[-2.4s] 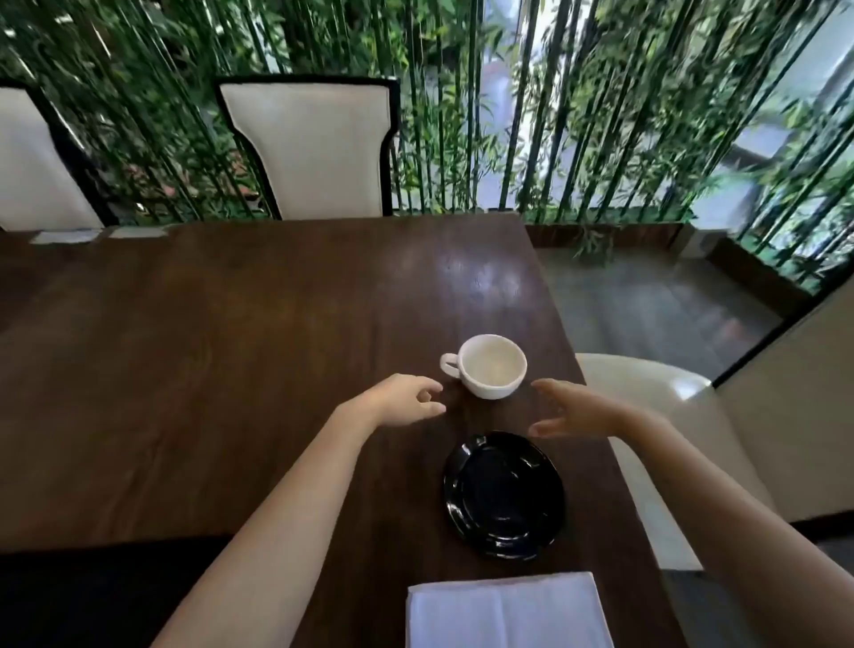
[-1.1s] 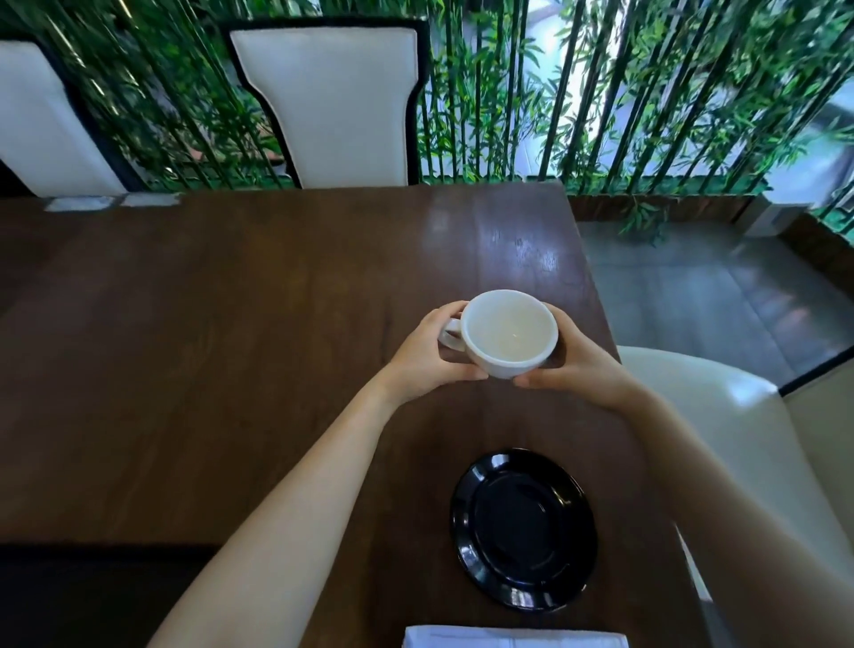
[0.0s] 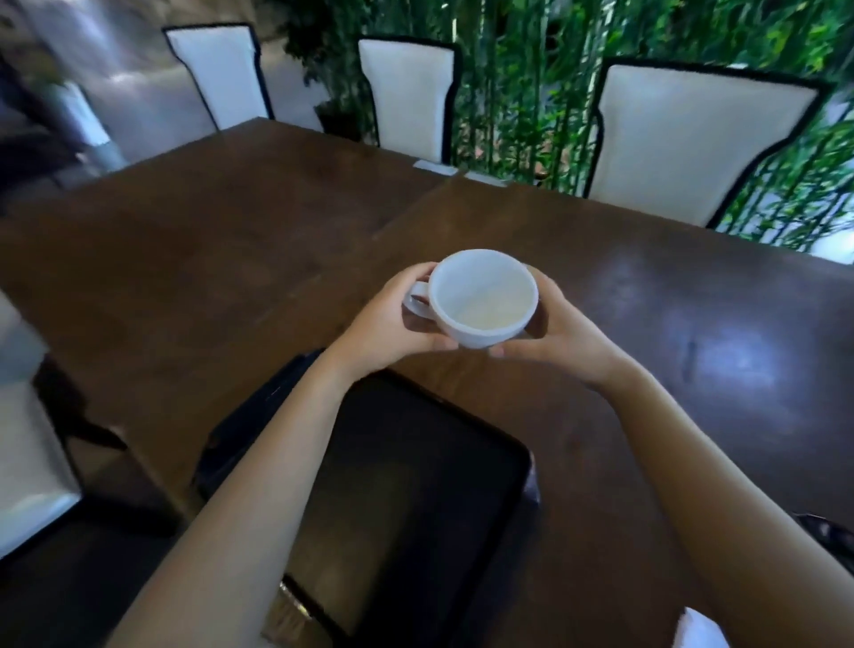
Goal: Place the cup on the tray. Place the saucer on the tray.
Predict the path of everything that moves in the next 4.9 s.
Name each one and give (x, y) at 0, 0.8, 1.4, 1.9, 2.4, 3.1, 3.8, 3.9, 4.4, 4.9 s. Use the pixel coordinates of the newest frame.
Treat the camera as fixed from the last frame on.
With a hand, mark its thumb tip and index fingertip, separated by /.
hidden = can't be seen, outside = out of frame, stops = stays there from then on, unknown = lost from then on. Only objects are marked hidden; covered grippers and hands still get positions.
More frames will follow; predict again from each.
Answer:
white cup: (482, 297) (363, 402) (364, 402) (366, 388) stops
black saucer: (830, 537) (830, 537) (830, 537) (830, 537) (830, 537) (830, 537) (830, 537) (830, 537) (850, 602) outside
left hand: (461, 337)/(450, 266) (345, 434)/(334, 382) (342, 431)/(335, 379) (346, 417)/(338, 367) (341, 375)/(341, 332) (674, 325)/(658, 282) (844, 539)/(824, 480) (825, 546)/(807, 484) (775, 563)/(779, 518) (783, 560)/(807, 519)
right hand: (488, 354)/(499, 266) (363, 441)/(379, 368) (365, 442)/(385, 373) (368, 424)/(396, 360) (424, 401)/(432, 354) (779, 384)/(777, 349) outside outside outside outside

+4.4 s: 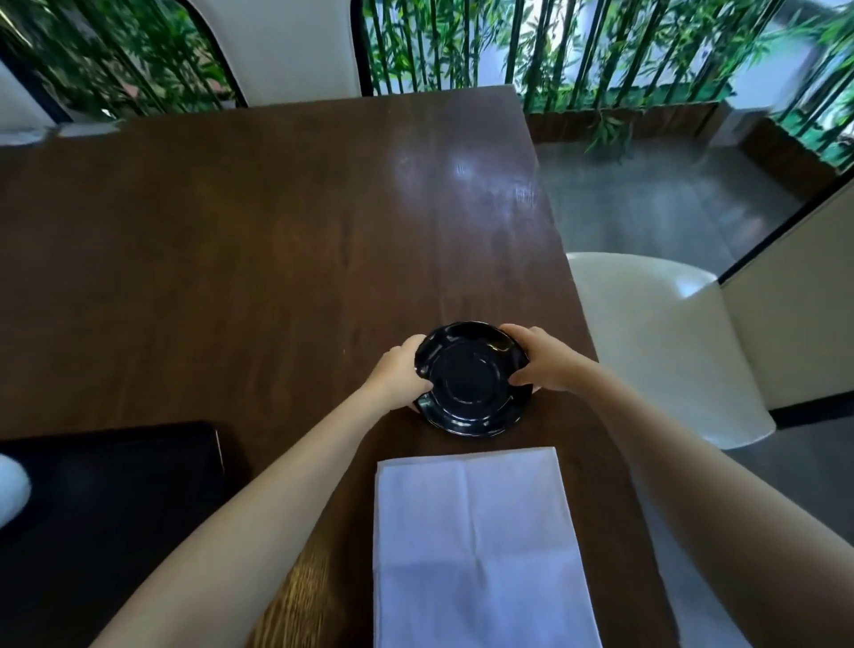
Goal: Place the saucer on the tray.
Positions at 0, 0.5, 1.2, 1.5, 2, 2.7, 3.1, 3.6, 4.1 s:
black saucer: (471, 378) (467, 372) (266, 388) (119, 447) (83, 524) (106, 514) (103, 509) (98, 514) (98, 514)
left hand: (431, 381)/(430, 343) (424, 379)/(435, 335) (221, 400)/(221, 333) (71, 461)/(66, 402) (33, 567)/(30, 511) (51, 555)/(52, 513) (59, 543)/(56, 515) (56, 510)/(60, 464) (235, 472)/(234, 426)
right hand: (511, 383)/(495, 335) (520, 370)/(489, 327) (350, 365)/(300, 321) (215, 408)/(165, 360) (162, 463)/(118, 455) (165, 474)/(149, 434) (157, 492)/(144, 432) (166, 499)/(174, 433) (341, 482)/(338, 410)

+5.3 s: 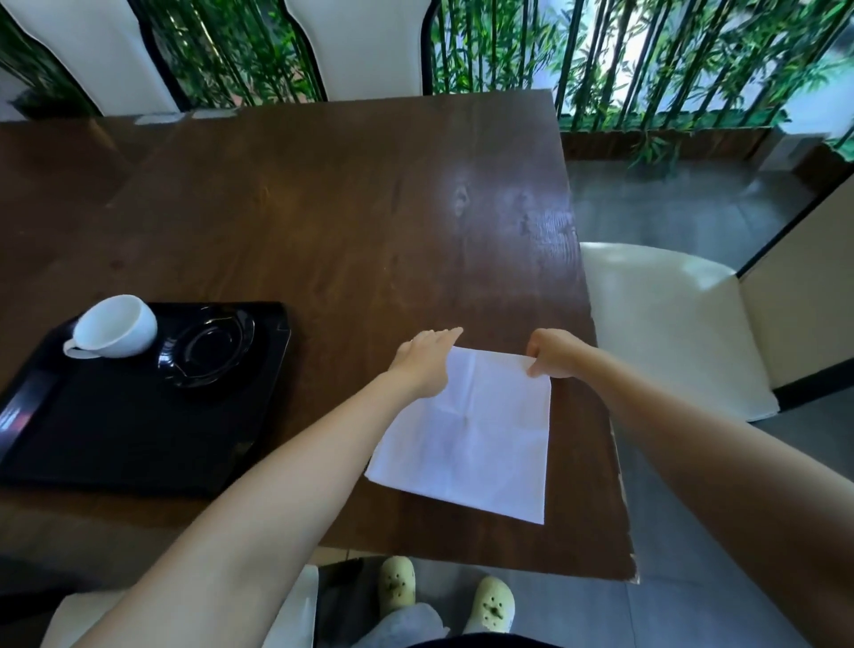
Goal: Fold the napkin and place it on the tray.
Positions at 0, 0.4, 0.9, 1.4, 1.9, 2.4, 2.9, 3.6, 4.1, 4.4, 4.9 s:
white cloth napkin: (467, 428) (486, 429) (475, 275) (456, 285) (457, 386) (455, 373) (460, 376) (459, 377) (459, 377) (454, 377) (445, 365)
left hand: (430, 360)/(454, 324) (437, 356)/(431, 362) (415, 228)/(418, 227) (389, 272)/(391, 273) (399, 439)/(400, 429) (385, 352)/(388, 350) (395, 343)/(398, 344) (428, 362)/(419, 331) (427, 363)/(414, 330) (398, 364)/(365, 343) (401, 339)/(396, 349)
right hand: (536, 368)/(540, 361) (541, 360)/(537, 358) (557, 227)/(557, 222) (538, 270)/(537, 275) (541, 433)/(536, 434) (517, 344)/(518, 350) (518, 338)/(523, 342) (439, 362)/(444, 332) (490, 358)/(503, 326) (491, 357)/(505, 326) (492, 363)/(514, 334)

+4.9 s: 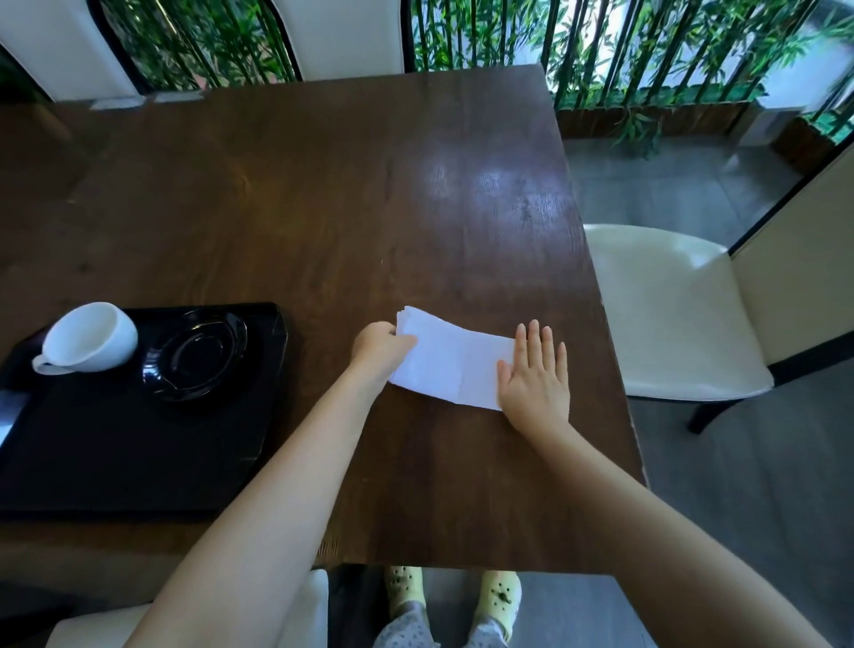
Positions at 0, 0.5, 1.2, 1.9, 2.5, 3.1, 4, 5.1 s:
white cloth napkin: (456, 363) (518, 378) (496, 376) (487, 266) (502, 192) (514, 216) (248, 303) (101, 455)
left hand: (410, 338)/(405, 349) (498, 345)/(498, 335) (546, 430)/(541, 405) (475, 271)/(476, 270) (455, 168)/(462, 179) (458, 149)/(477, 201) (190, 288)/(213, 301) (78, 447)/(76, 412)
right hand: (504, 358)/(525, 327) (542, 359)/(530, 346) (526, 360)/(525, 348) (528, 267)/(527, 270) (547, 172)/(543, 198) (560, 121)/(557, 184) (279, 295)/(280, 306) (109, 478)/(134, 434)

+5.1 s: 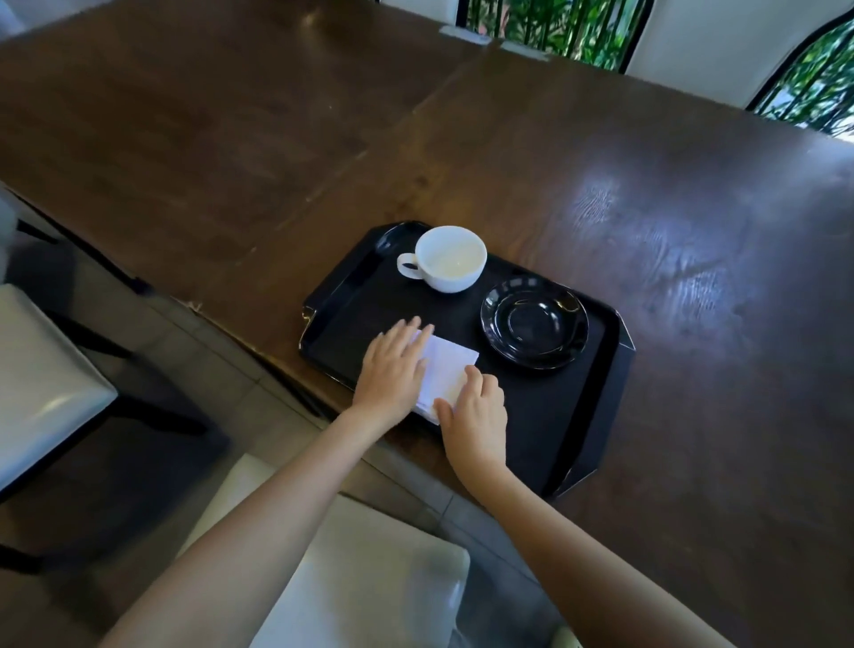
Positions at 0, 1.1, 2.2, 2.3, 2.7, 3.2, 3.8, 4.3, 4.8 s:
left hand: (420, 354)/(424, 320) (484, 326)/(480, 303) (435, 261)/(427, 249) (431, 257)/(425, 243) (428, 254)/(416, 233) (470, 387)/(432, 334) (440, 258)/(411, 268) (435, 271)/(430, 264) (435, 282)/(408, 267)
right hand: (442, 399)/(467, 369) (567, 330)/(589, 307) (468, 280)/(478, 235) (464, 276)/(479, 234) (453, 278)/(479, 237) (522, 357)/(582, 295) (529, 350)/(598, 301) (520, 366)/(585, 313) (524, 370)/(591, 319)

